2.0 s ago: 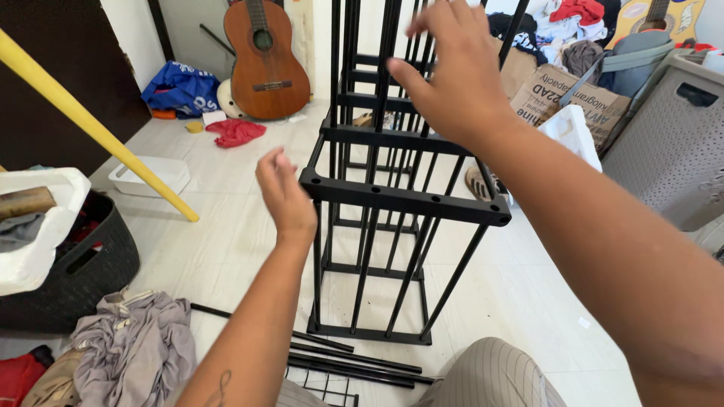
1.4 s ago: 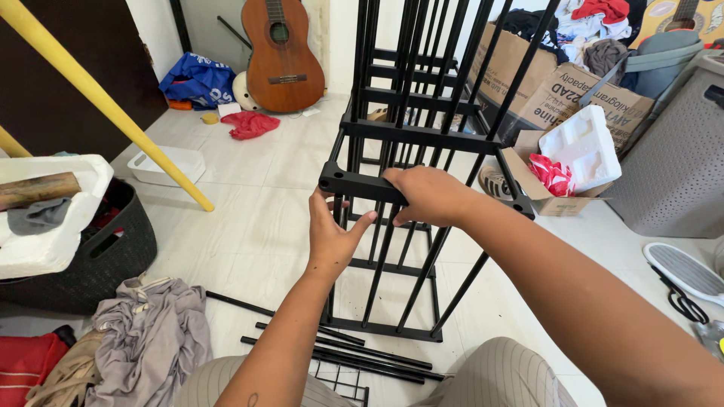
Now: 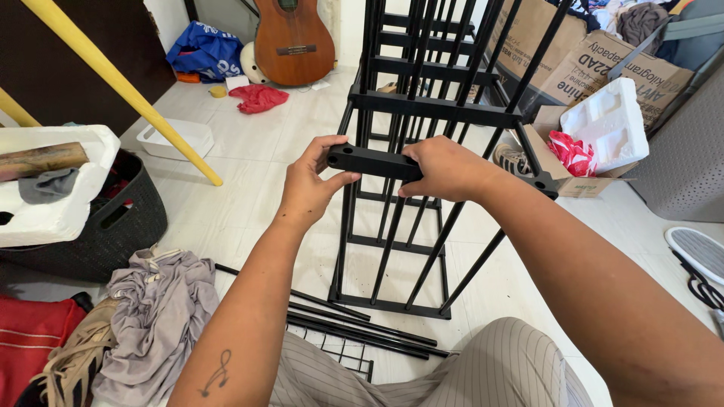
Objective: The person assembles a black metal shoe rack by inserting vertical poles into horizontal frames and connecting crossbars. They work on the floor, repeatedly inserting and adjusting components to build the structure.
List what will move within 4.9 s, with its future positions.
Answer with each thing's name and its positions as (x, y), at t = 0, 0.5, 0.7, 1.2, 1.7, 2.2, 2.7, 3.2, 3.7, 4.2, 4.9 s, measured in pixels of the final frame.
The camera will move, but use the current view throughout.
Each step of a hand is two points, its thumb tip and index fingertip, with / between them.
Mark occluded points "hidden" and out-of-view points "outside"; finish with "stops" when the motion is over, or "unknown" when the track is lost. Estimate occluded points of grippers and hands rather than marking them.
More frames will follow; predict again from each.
black metal shoe rack frame: (421, 145) (418, 145) (425, 145) (436, 142) (441, 141) (441, 123) (483, 109) (500, 128) (511, 102) (517, 54) (434, 56)
left hand: (358, 177)/(348, 140) (360, 175)/(345, 137) (379, 182)/(363, 140) (419, 189)/(402, 144) (418, 186)/(404, 140) (363, 268)/(337, 269) (364, 256)/(370, 280) (383, 210)/(371, 220) (392, 171)/(347, 164) outside outside
right hand: (402, 196)/(410, 175) (400, 195)/(413, 175) (417, 195)/(432, 175) (448, 191)/(461, 167) (398, 189)/(415, 161) (381, 151)/(412, 143) (487, 37)/(495, 71) (570, 25)/(553, 72) outside outside (644, 51)/(596, 51)

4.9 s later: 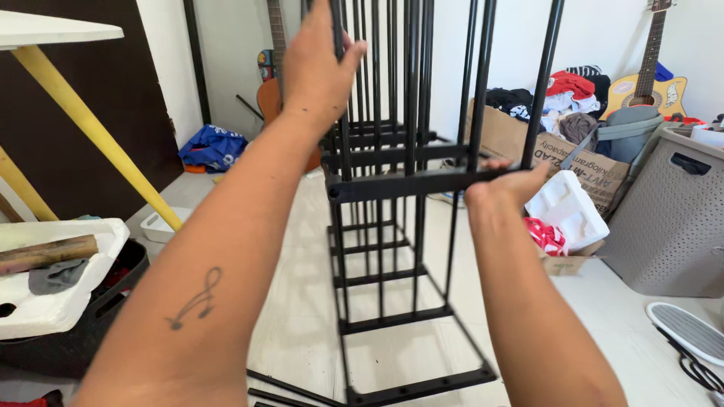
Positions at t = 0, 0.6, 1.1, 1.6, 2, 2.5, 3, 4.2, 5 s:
black metal shoe rack frame: (402, 164) (395, 193) (400, 199) (402, 200) (400, 202) (394, 206) (384, 226) stops
black metal pole: (336, 390) (336, 390) (336, 390) (336, 390) (336, 390) (336, 390) (336, 390) (348, 327) (302, 288)
left hand: (358, 45)/(333, 6) (373, 119)/(347, 81) (344, 153)/(328, 163) (349, 190)/(350, 205) (340, 207)/(353, 210) (310, 222)/(324, 204) (323, 350)/(316, 339) (332, 349)/(291, 328) (356, 282)/(357, 262)
right hand: (556, 162)/(521, 162) (505, 221)/(474, 212) (492, 250)/(463, 241) (487, 222)/(478, 221) (500, 229)/(473, 228) (492, 232)/(469, 235) (401, 376)/(409, 358) (380, 389)/(390, 389) (330, 346)/(330, 344)

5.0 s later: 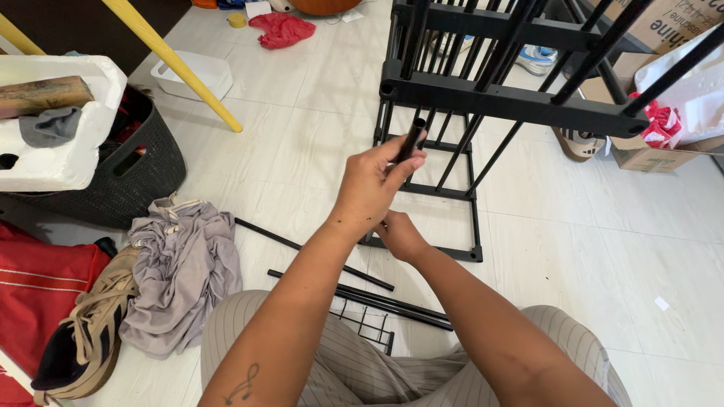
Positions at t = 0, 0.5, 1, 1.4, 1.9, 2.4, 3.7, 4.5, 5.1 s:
black metal shoe rack frame: (464, 79) (464, 79) (464, 79) (464, 79) (464, 79) (475, 69) (472, 71) stops
black metal pole: (398, 170) (396, 156) (417, 150) (415, 147) (367, 152) (355, 185) (377, 179) (383, 176) (387, 177)
left hand: (420, 159)/(424, 132) (424, 158)/(428, 152) (460, 141)/(428, 170) (461, 150)/(433, 160) (418, 138)/(389, 154) (416, 140)/(397, 156) (412, 135)/(416, 125) (417, 134)/(417, 125) (422, 136)/(419, 120)
right hand: (372, 225)/(371, 222) (374, 218)/(369, 210) (379, 220)/(376, 219) (379, 224)/(383, 223) (372, 219)/(384, 208) (397, 121)/(440, 90) (402, 117)/(425, 88) (407, 115)/(434, 87) (412, 114)/(447, 85)

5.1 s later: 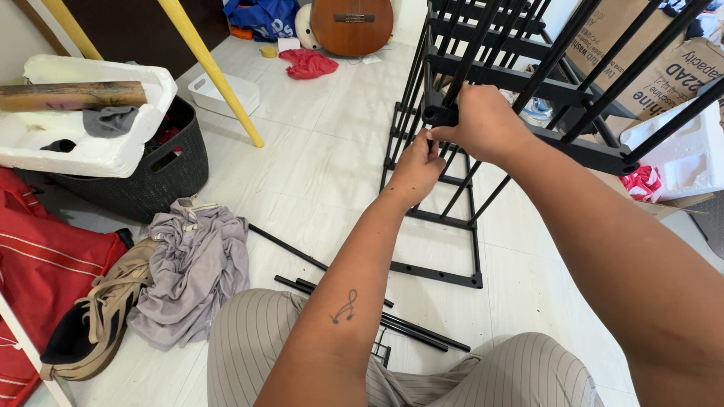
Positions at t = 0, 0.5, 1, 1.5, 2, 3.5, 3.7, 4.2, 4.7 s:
black metal shoe rack frame: (484, 107) (488, 111) (486, 119) (495, 115) (496, 110) (509, 118) (517, 108) (517, 108) (524, 102)
black metal pole: (385, 315) (385, 315) (385, 315) (380, 315) (406, 308) (538, 240) (526, 238) (536, 221) (529, 222)
left hand: (439, 162)/(437, 148) (441, 166)/(436, 140) (444, 129)/(417, 74) (443, 146)/(430, 109) (429, 149)/(422, 106) (553, 177)/(560, 147) (575, 190)/(552, 177) (632, 171)/(592, 156) (607, 168)/(594, 168)
right hand: (433, 141)/(465, 119) (433, 156)/(459, 118) (435, 146)/(456, 109) (408, 331)/(399, 314) (409, 314)/(412, 310) (495, 242)/(494, 265) (491, 241)/(482, 254) (481, 242)/(475, 250) (476, 242)/(471, 248)

